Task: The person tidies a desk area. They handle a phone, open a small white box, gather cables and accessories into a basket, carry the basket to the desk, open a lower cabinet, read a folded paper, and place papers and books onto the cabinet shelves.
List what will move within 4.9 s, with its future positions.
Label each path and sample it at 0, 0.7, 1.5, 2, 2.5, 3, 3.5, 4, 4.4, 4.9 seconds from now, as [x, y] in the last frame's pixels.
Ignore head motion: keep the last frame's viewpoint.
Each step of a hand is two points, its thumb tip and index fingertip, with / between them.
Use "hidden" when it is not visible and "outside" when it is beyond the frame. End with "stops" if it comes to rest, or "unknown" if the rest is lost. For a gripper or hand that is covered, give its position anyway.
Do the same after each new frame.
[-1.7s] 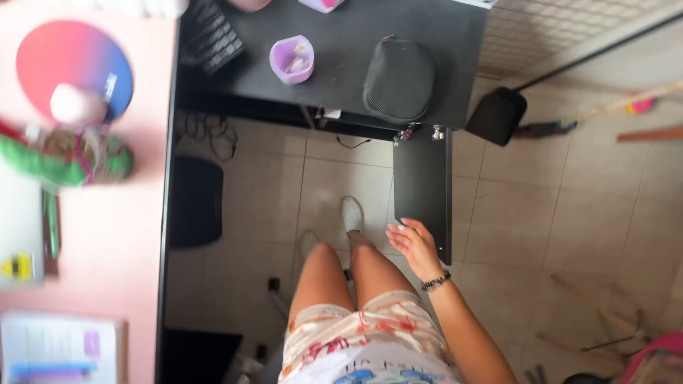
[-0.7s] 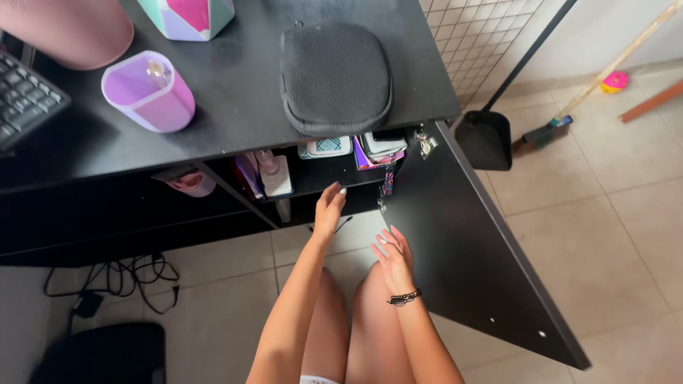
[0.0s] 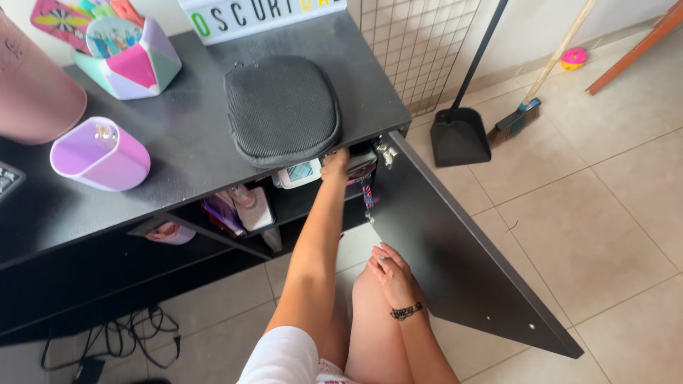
phone in dark Marvel case: hidden hidden hidden hidden [351, 166] [351, 228] [364, 270] [392, 305] [396, 305] [399, 297]
white and pink wallets with patterned strap: [361, 162] [363, 164] hidden hidden [359, 176] [336, 241] [279, 284] [220, 116] [217, 112] [216, 119]
left hand: [347, 144]/[327, 162] [349, 156]/[331, 165] [362, 175]/[361, 175] [361, 159]/[353, 157] [342, 157]/[335, 156] [339, 258]/[331, 227] [258, 284]/[253, 257] [183, 109]/[192, 109] [181, 111]/[162, 104] [344, 180]/[344, 178]
right hand: [385, 257]/[382, 244] [373, 224]/[365, 216] [368, 161]/[347, 168] [364, 162]/[349, 169] [369, 183]/[354, 183] [363, 229]/[370, 217] [378, 249]/[368, 250] [399, 290]/[368, 289] [396, 288]/[369, 291] [405, 294]/[395, 301]

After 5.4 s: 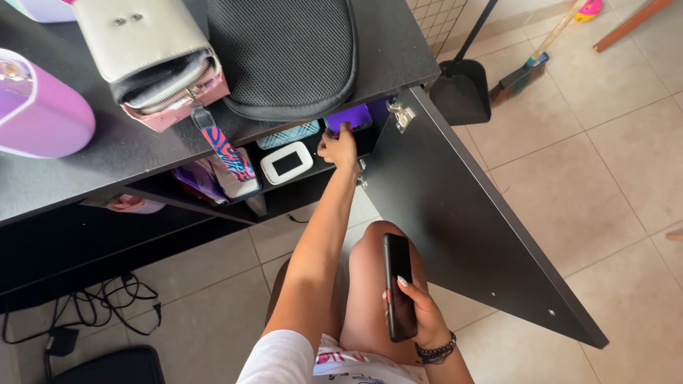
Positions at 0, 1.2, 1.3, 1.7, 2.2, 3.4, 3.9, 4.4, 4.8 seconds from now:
phone in dark Marvel case: [399, 287] [396, 332] [380, 340] [443, 348] hidden hidden hidden hidden hidden
purple floral box: [348, 118] [147, 35] [209, 30] outside outside hidden hidden hidden hidden
left hand: [345, 121]/[326, 128] [38, 95]/[23, 66] [59, 76]/[47, 63] [345, 103]/[344, 116] unknown
right hand: [402, 279]/[392, 276] [404, 335]/[385, 307] [385, 350]/[370, 321] outside/[433, 329] unknown

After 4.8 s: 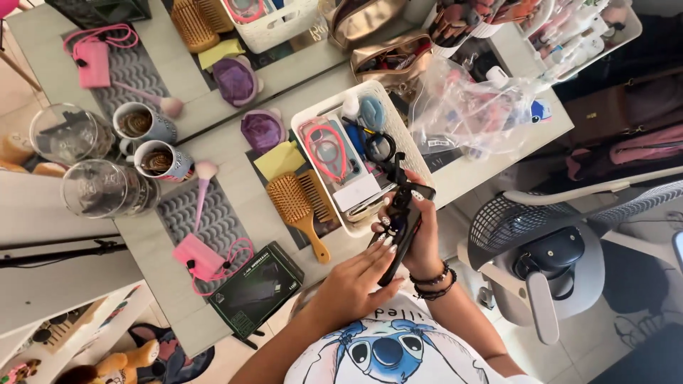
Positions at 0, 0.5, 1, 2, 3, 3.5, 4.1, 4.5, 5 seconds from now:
phone in dark Marvel case: [403, 229] [409, 189] [409, 166] [413, 157] [436, 146] [439, 142] stops
instant photo: hidden hidden hidden hidden [352, 207] [332, 181] [338, 186] [339, 188] [415, 198]
left hand: [397, 282]/[390, 249] [406, 238]/[395, 188] [406, 203]/[401, 178] [392, 199]/[391, 206] [346, 233]/[341, 232] [362, 191]/[344, 174] [368, 194]/[348, 173] [369, 197]/[350, 176] [411, 225]/[414, 216]
right hand: [417, 197]/[407, 171] [408, 156]/[398, 138] [409, 177]/[401, 149] [443, 174]/[394, 131] [471, 149]/[413, 129] [473, 148]/[422, 120] [472, 144]/[415, 125] [471, 145]/[418, 119] [471, 145]/[419, 116]

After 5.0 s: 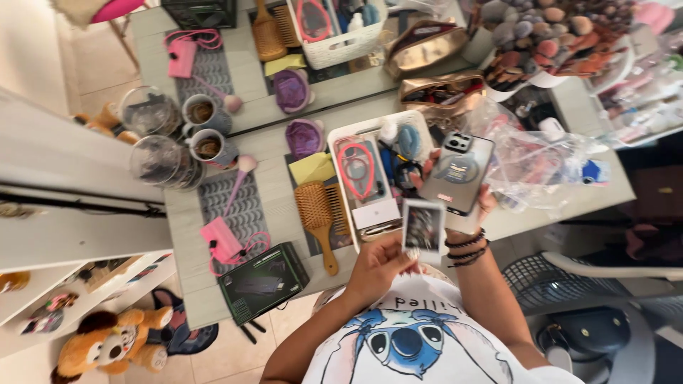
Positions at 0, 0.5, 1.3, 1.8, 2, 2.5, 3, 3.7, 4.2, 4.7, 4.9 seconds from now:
phone in dark Marvel case: [457, 175] [445, 181] [442, 190] [432, 190] [422, 191] [402, 185] [393, 192] [390, 198] [384, 196] [391, 224] [396, 241]
left hand: [412, 254]/[418, 246] [419, 244]/[402, 217] [428, 245]/[405, 224] [393, 225]/[390, 204] [374, 209]/[370, 191] [385, 201]/[345, 173] [383, 213]/[352, 176] [371, 236]/[344, 177] [351, 205]/[344, 185] [358, 210]/[357, 227] [358, 227]/[358, 245]
right hand: [486, 188]/[442, 151] [472, 195]/[428, 160] [462, 201]/[430, 160] [460, 198]/[441, 146] [477, 170]/[454, 141] [444, 171]/[443, 144] [430, 176]/[425, 151] [427, 189]/[426, 156] [431, 186]/[415, 176] [432, 194]/[416, 199] [434, 216]/[420, 225]

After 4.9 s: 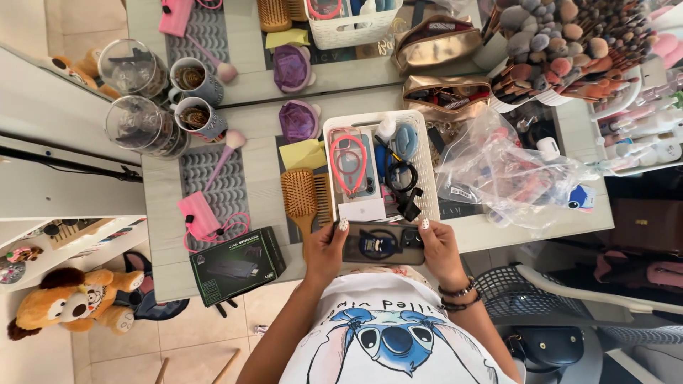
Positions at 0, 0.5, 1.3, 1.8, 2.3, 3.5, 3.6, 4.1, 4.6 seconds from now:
phone in dark Marvel case: [382, 243] [414, 245] [400, 178] [367, 152] [352, 158] hidden hidden hidden hidden
clear phone case with pink cord: [350, 164] [350, 164] [347, 153] [344, 153] [349, 154] [376, 164] [376, 164] hidden hidden
left hand: [345, 224]/[343, 242] [381, 202]/[392, 202] [360, 162]/[353, 145] [358, 170]/[349, 143] [372, 184]/[367, 146] [481, 350]/[459, 343] outside/[476, 383] outside outside
right hand: [424, 222]/[409, 229] [433, 250]/[417, 244] [407, 184]/[408, 181] [381, 174]/[382, 160] [372, 173]/[372, 169] [482, 326]/[472, 346] [499, 377]/outside outside outside

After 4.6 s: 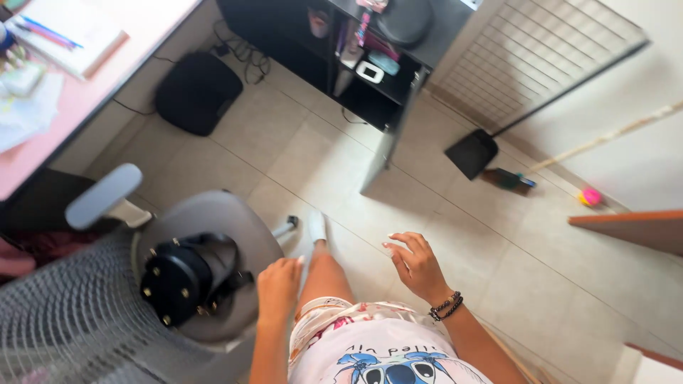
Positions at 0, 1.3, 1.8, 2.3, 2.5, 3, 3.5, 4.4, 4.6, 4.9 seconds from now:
pink spray bottle: hidden hidden [390, 76] [429, 46] stops
small blue book: hidden hidden [353, 63] [351, 69] [343, 73] [332, 95] [329, 91] [283, 83] [271, 94] [258, 102]
white device with black screen: [369, 73] [369, 73] [369, 73] [369, 73] [369, 73] [348, 92] [338, 89] [288, 81] [276, 90] [264, 97]
blue plaid glasses case: [383, 62] [383, 62] [383, 62] [383, 62] [383, 62] [383, 62] [371, 66] [292, 75] [280, 84] [268, 93]
left hand: [303, 263]/[298, 264] [347, 58]/[346, 47] [349, 77]/[349, 71] [345, 80]/[351, 69] [337, 82]/[340, 72] [332, 90]/[337, 93] [329, 89]/[332, 88] [280, 74]/[289, 71] [266, 85]/[279, 85] [254, 95]/[270, 96]
right hand: [394, 252]/[388, 249] [355, 61]/[363, 59] [375, 66]/[385, 63] [408, 49]/[423, 47] [362, 79]/[370, 66] [351, 96]/[351, 93] [368, 76]/[389, 68] [340, 119]/[345, 118] [341, 124]/[347, 120] [340, 126]/[342, 124]

